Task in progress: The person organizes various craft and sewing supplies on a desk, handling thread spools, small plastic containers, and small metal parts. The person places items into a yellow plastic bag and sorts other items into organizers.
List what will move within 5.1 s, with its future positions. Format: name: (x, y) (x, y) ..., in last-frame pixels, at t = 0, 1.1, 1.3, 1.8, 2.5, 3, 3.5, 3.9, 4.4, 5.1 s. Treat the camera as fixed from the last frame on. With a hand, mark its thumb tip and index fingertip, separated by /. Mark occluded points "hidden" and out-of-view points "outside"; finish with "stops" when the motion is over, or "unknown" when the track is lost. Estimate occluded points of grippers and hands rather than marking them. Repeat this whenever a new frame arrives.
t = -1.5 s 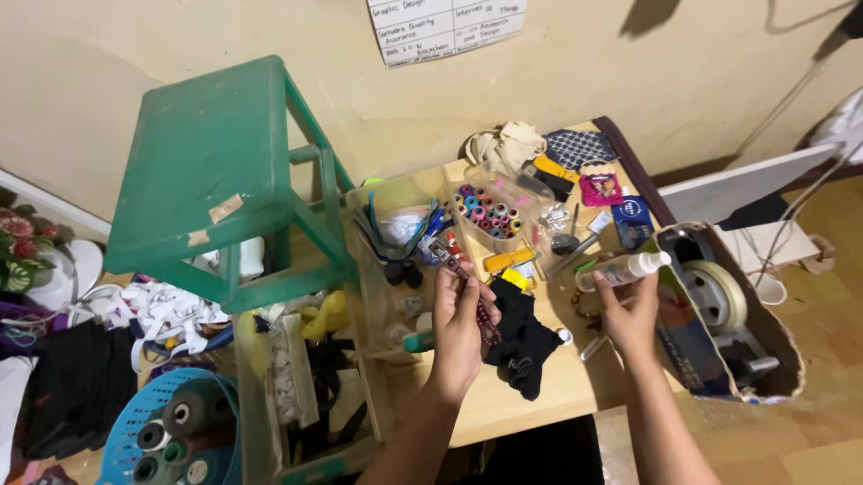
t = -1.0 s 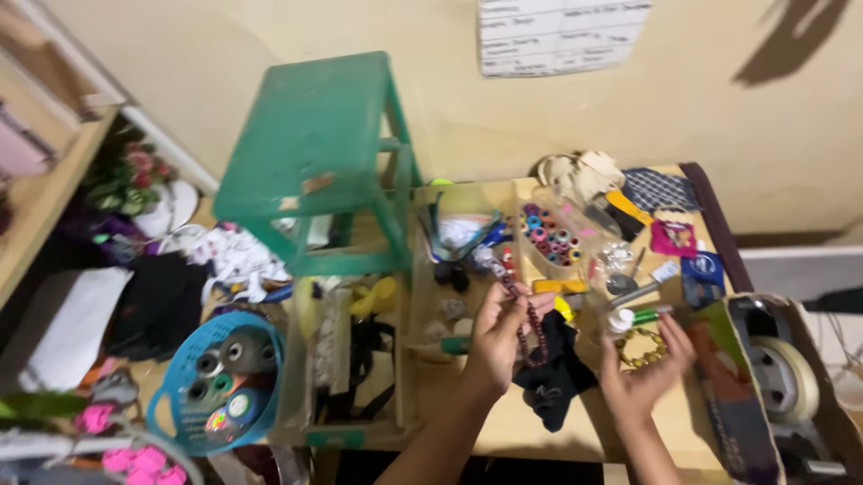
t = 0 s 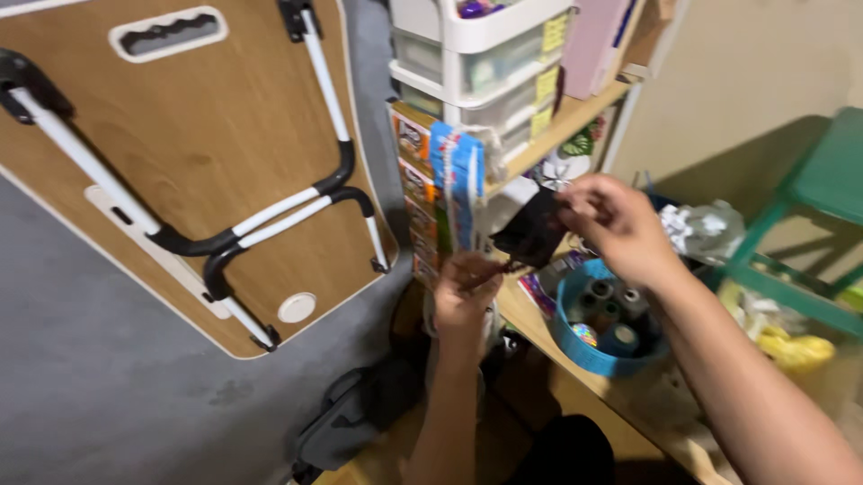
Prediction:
dark red bead necklace: (516, 261) (476, 170) (482, 168) (501, 164) hidden hidden hidden hidden hidden hidden
clear container of thread spools: (655, 238) (655, 238) (655, 238) (655, 238) (655, 238) (655, 238) (655, 238) (655, 238) outside outside
left hand: (497, 276)/(484, 257) (470, 150)/(461, 141) (486, 142)/(478, 137) outside outside outside outside outside outside outside
right hand: (565, 221)/(563, 204) (494, 143)/(492, 131) (516, 137)/(516, 129) outside outside outside outside outside outside outside

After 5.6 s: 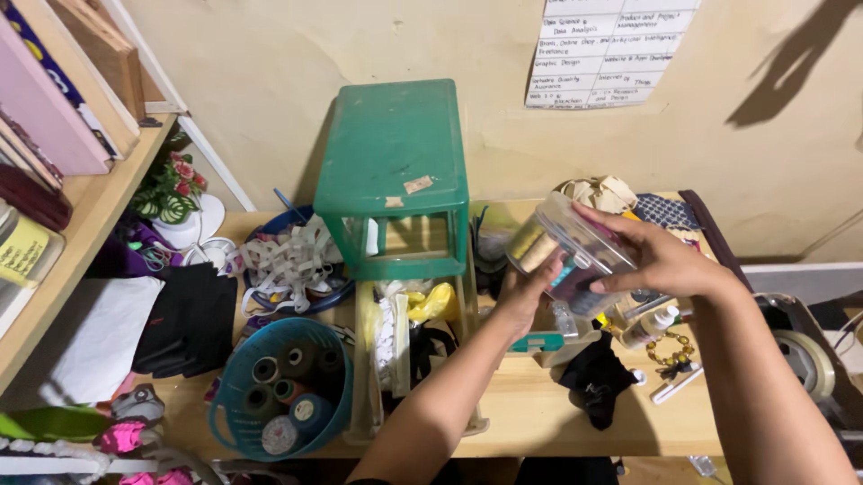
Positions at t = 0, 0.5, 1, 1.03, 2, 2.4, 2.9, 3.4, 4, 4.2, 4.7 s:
clear lid with pink handle: (584, 236) (578, 232) (570, 232) (569, 233) (580, 222) (570, 232) (566, 231) (564, 230) (565, 225) (560, 229) (562, 235)
clear container of thread spools: (566, 263) (558, 260) (551, 263) (550, 263) (552, 266) (550, 261) (544, 258) (542, 256) (542, 253) (540, 259) (543, 265)
left hand: (558, 263)/(554, 233) (556, 256)/(552, 233) (547, 254)/(539, 237) (547, 255)/(540, 237) (544, 265)/(547, 232) (544, 260)/(545, 232) (546, 259)/(546, 239) (546, 259)/(542, 235) (548, 261)/(542, 234) (544, 264)/(540, 231) (540, 264)/(538, 236)
right hand: (598, 291)/(573, 209) (586, 286)/(569, 214) (571, 262)/(567, 212) (569, 262)/(565, 212) (607, 236)/(591, 207) (591, 255)/(579, 220) (570, 269)/(572, 224) (567, 257)/(571, 213) (568, 262)/(567, 216) (565, 276)/(564, 218) (563, 285)/(564, 228)

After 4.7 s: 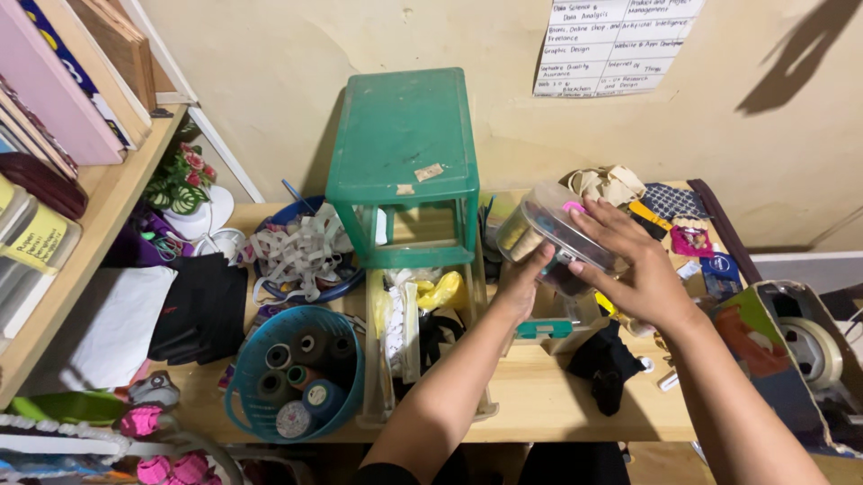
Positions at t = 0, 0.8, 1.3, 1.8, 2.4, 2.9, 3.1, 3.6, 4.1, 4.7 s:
clear lid with pink handle: (572, 220) (567, 219) (558, 211) (587, 218) (583, 222) (584, 225) (581, 225) (580, 203) (665, 191) (585, 217)
clear container of thread spools: (553, 249) (551, 248) (548, 246) (566, 250) (563, 253) (564, 255) (564, 256) (567, 242) (655, 219) (588, 233)
left hand: (549, 250)/(546, 223) (553, 253)/(544, 224) (521, 234)/(541, 222) (564, 255)/(558, 221) (567, 255)/(563, 225) (571, 263)/(567, 229) (572, 264)/(567, 230) (540, 239)/(546, 212) (550, 247)/(530, 218) (549, 253)/(536, 224)
right hand: (573, 270)/(574, 213) (572, 276)/(579, 210) (556, 281)/(577, 225) (595, 244)/(590, 202) (595, 233)/(580, 206) (598, 242)/(582, 214) (596, 246)/(581, 215) (590, 267)/(616, 189) (662, 242)/(695, 190) (610, 271)/(602, 228)

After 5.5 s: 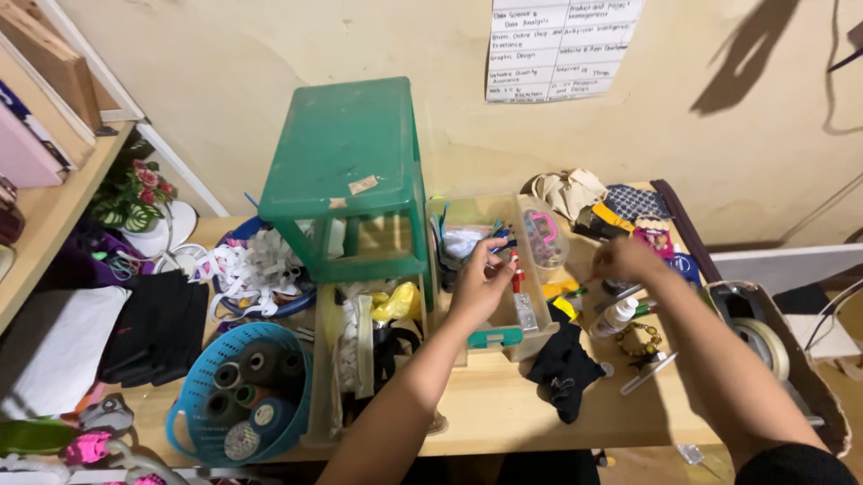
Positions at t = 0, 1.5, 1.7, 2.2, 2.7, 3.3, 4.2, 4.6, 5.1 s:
clear plastic ruler: hidden (547, 226) (491, 246) (380, 331) (86, 460) hidden hidden hidden hidden
left hand: (514, 265)/(504, 243) (543, 313)/(531, 294) (488, 321)/(484, 318) (327, 413)/(336, 413) outside (180, 405)/(187, 399) (307, 285)/(284, 271) (561, 304)/(543, 281) (534, 299)/(525, 293)
right hand: (600, 264)/(599, 258) (558, 275)/(553, 274) (507, 291)/(502, 291) (375, 291)/(362, 320) (277, 316)/(264, 301) (232, 368)/(228, 362) (549, 286)/(542, 272) (691, 316)/(690, 308) (659, 305)/(650, 289)

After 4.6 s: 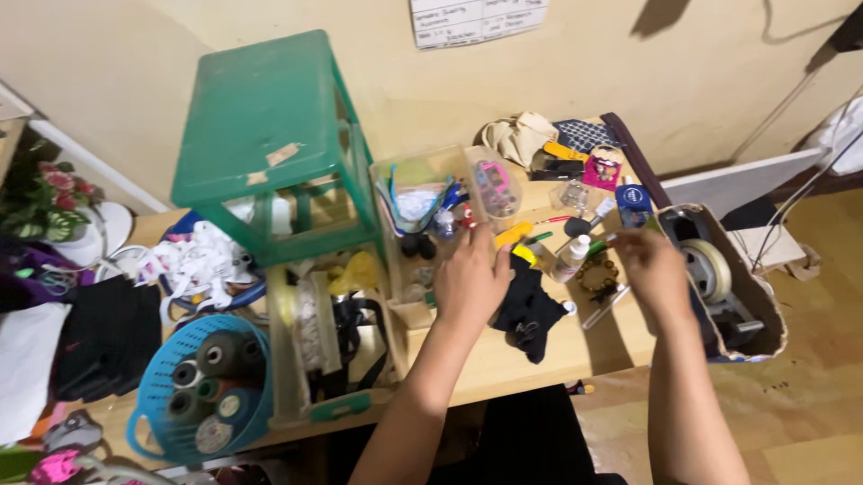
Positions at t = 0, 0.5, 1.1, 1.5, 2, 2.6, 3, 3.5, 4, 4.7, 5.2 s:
small white spray bottle: (570, 259) (570, 259) (576, 252) (566, 254) (486, 297) (191, 453) outside (123, 446) (89, 442) (86, 444) (57, 455)
small bottle with green cap: (599, 247) (589, 230) (660, 256) (648, 257) (521, 301) (203, 436) (33, 460) (111, 421) (117, 436) (107, 448) (100, 456)
left hand: (506, 248)/(487, 229) (481, 248)/(472, 243) (589, 274)/(553, 219) (583, 251)/(572, 247) (491, 293)/(489, 277) (218, 461)/(188, 428) outside (125, 442)/(83, 450) (85, 453)/(29, 449) (109, 458)/(32, 475) (87, 441)/(19, 465)
right hand: (631, 244)/(629, 237) (604, 239)/(594, 226) (649, 257)/(650, 249) (636, 256)/(631, 248) (520, 301)/(519, 283) (208, 428)/(194, 412) (36, 470)/(11, 442) (121, 436)/(106, 416) (121, 443)/(111, 428) (119, 413)/(116, 408) (71, 419)/(74, 379)

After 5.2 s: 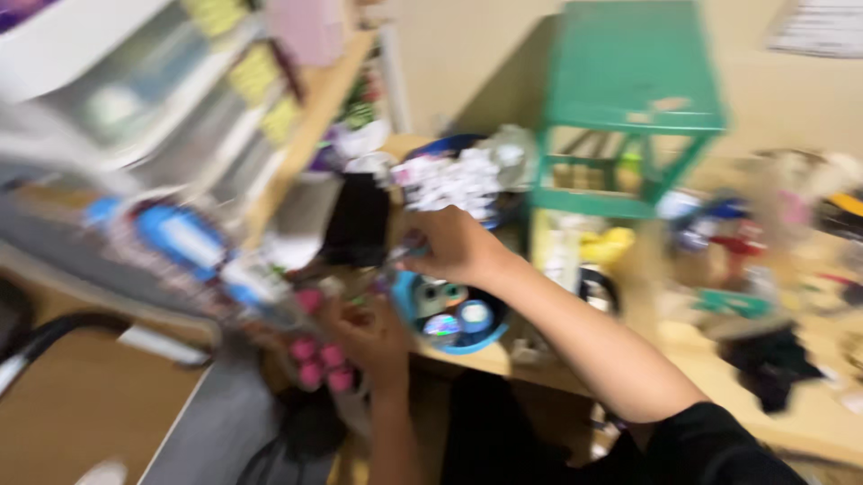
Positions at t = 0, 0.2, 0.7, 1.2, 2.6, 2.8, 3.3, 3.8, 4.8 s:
clear bag of small metal parts: outside outside outside hidden outside (859, 292) (813, 287) (767, 303) (666, 305)
left hand: (383, 292)/(340, 286) (480, 256)/(442, 236) (797, 290)/(804, 259) (781, 278)/(787, 248) (770, 276)/(771, 248) (772, 275)/(772, 249) (818, 273)/(819, 280) (768, 293)/(774, 285) (635, 298)/(628, 299)
right hand: (409, 269)/(413, 240) (542, 254)/(546, 223) outside (849, 246)/outside outside outside (862, 316)/outside (816, 313)/(815, 298) (716, 302)/(715, 294)

